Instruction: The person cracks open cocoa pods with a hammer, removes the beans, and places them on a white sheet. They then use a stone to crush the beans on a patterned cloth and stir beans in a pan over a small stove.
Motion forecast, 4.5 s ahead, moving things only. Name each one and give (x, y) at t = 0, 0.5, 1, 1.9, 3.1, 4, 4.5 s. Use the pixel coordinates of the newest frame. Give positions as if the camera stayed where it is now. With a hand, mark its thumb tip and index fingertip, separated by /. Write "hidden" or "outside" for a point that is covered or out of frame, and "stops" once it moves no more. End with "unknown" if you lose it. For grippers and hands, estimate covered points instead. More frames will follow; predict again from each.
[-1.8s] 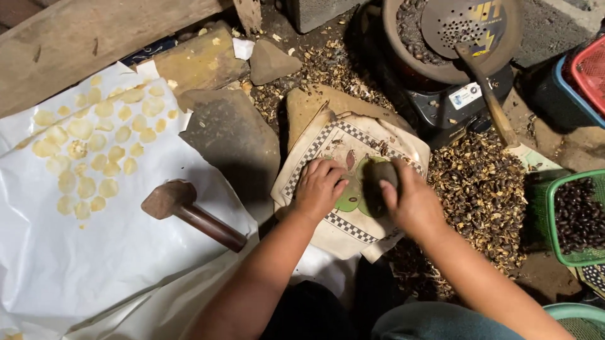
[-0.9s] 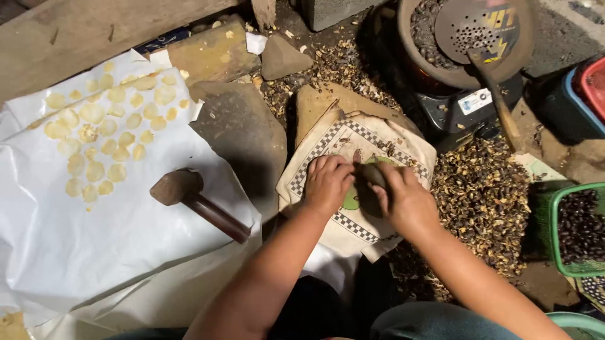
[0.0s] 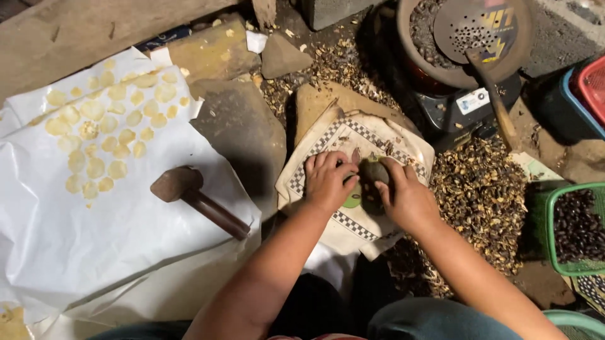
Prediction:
round gray stone: (375, 173) (374, 169) (357, 177) (363, 169) (361, 167) (356, 164) (355, 155)
left hand: (355, 179)/(354, 171) (347, 172)/(349, 164) (342, 176)/(343, 164) (341, 174)/(344, 162) (348, 177)/(343, 161) (328, 174)/(328, 166) (329, 177)/(329, 170)
right hand: (380, 184)/(385, 159) (378, 184)/(382, 160) (362, 192)/(360, 167) (369, 186)/(372, 161) (367, 184)/(370, 156) (361, 179)/(364, 154) (358, 167)/(363, 147)

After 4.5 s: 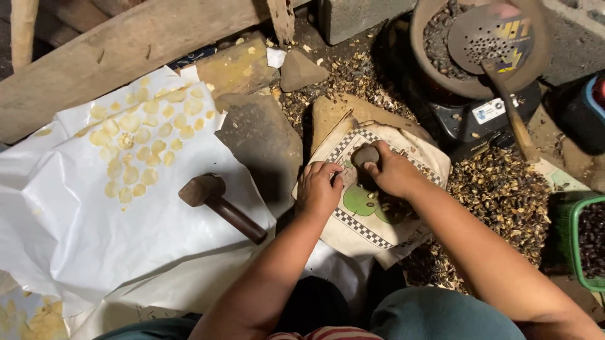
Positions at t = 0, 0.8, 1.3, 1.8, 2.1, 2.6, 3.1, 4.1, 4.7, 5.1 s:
round gray stone: (366, 157) (357, 179) (393, 165) (384, 158) (379, 164) (376, 177) (374, 156) (411, 159) stops
left hand: (340, 178)/(340, 172) (337, 166)/(339, 158) (344, 174)/(341, 158) (346, 164)/(348, 161) (364, 161)/(369, 143) (362, 203)/(338, 165) (363, 204)/(341, 169) (353, 170)/(352, 163) (346, 200)/(347, 205) (343, 211)/(347, 209)
right hand: (369, 168)/(373, 150) (368, 194)/(358, 174) (398, 177)/(403, 153) (390, 170)/(392, 151) (383, 178)/(387, 156) (386, 192)/(381, 170) (377, 168)/(386, 147) (361, 163)/(361, 164) (386, 204)/(387, 202) (385, 211)/(386, 202)

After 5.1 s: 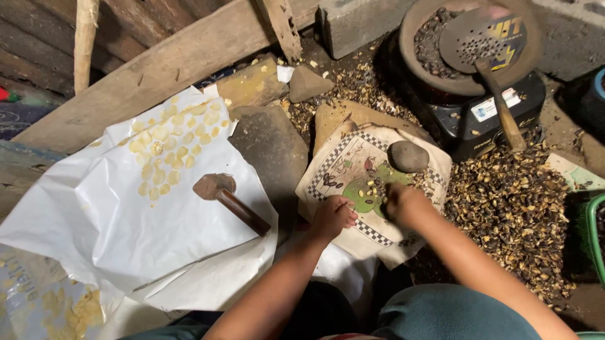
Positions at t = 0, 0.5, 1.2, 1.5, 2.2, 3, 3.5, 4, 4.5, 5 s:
handful of pale yellow kernels: (369, 190) (369, 190) (369, 190) (369, 190) (361, 201) (366, 206) (342, 213) (339, 207) (352, 205) (357, 200)
left hand: (346, 209)/(352, 207) (354, 205)/(355, 216) (355, 223)/(359, 218) (357, 220)/(357, 214) (364, 207)/(360, 199) (367, 202)/(369, 196) (343, 198)/(347, 205) (337, 193)/(344, 197) (356, 188)/(362, 191) (360, 189)/(368, 180)
right hand: (390, 208)/(391, 199) (376, 190)/(377, 187) (380, 201)/(382, 193) (376, 182)/(377, 175) (366, 199)/(365, 205) (376, 194)/(373, 188) (368, 190)/(368, 187) (355, 200)/(360, 197) (426, 188)/(428, 180) (394, 182)/(394, 170)

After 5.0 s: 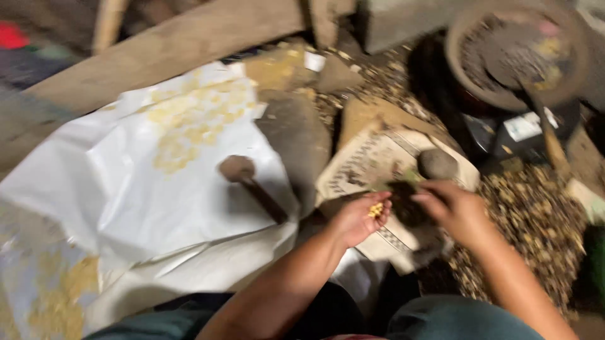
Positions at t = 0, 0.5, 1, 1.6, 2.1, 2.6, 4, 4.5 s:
short-handled metal hammer: (249, 182) (249, 182) (255, 170) (241, 145) (235, 140) (205, 127) (183, 142) (217, 141)
handful of pale yellow kernels: (375, 210) (176, 150) hidden hidden hidden (218, 181) stops
left hand: (379, 199)/(388, 192) (151, 139)/(166, 139) (229, 151)/(231, 144) (218, 169)/(208, 163) (198, 176)/(195, 174) (235, 147)/(237, 147) (225, 158)/(217, 135) (193, 181)/(191, 174)
right hand: (420, 198)/(420, 186) (274, 214)/(294, 203) (258, 182)/(272, 169) (241, 156)/(259, 143) (235, 153)/(253, 146) (211, 136)/(223, 142) (189, 148)/(191, 155) (217, 153)/(235, 147)

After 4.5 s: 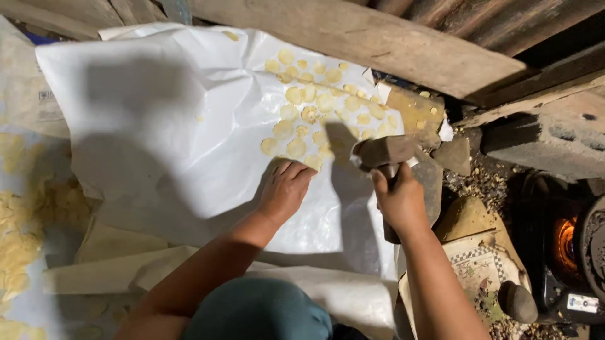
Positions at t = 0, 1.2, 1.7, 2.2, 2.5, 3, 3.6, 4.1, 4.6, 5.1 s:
short-handled metal hammer: (387, 164) (367, 182) (392, 182) (361, 172) (351, 182) (349, 184) (364, 175) (334, 190) (328, 191) (355, 196)
left hand: (311, 179)/(316, 172) (310, 180)/(313, 176) (329, 179)/(335, 161) (294, 184)/(295, 177) (300, 181)/(297, 180) (298, 171)/(296, 160) (307, 183)/(312, 177) (283, 191)/(281, 171) (282, 187)/(280, 187) (309, 185)/(309, 175)
right hand: (373, 174)/(389, 178) (355, 189)/(373, 196) (377, 194)/(375, 156) (350, 184)/(369, 180) (343, 194)/(355, 196) (341, 195)/(360, 190) (358, 187)/(367, 193) (330, 201)/(349, 197) (325, 200)/(342, 198) (344, 207)/(330, 177)

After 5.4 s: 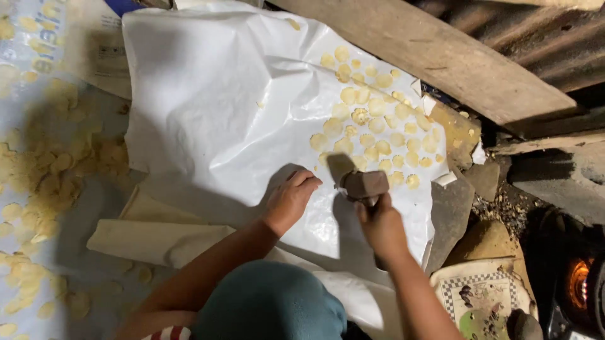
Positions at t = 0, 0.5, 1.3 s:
short-handled metal hammer: (368, 194) (376, 184) (367, 178)
left hand: (317, 187)/(320, 182) (325, 183)/(328, 179) (307, 167)/(313, 159)
right hand: (357, 207)/(375, 202) (364, 198)/(377, 199) (348, 188)/(370, 190)

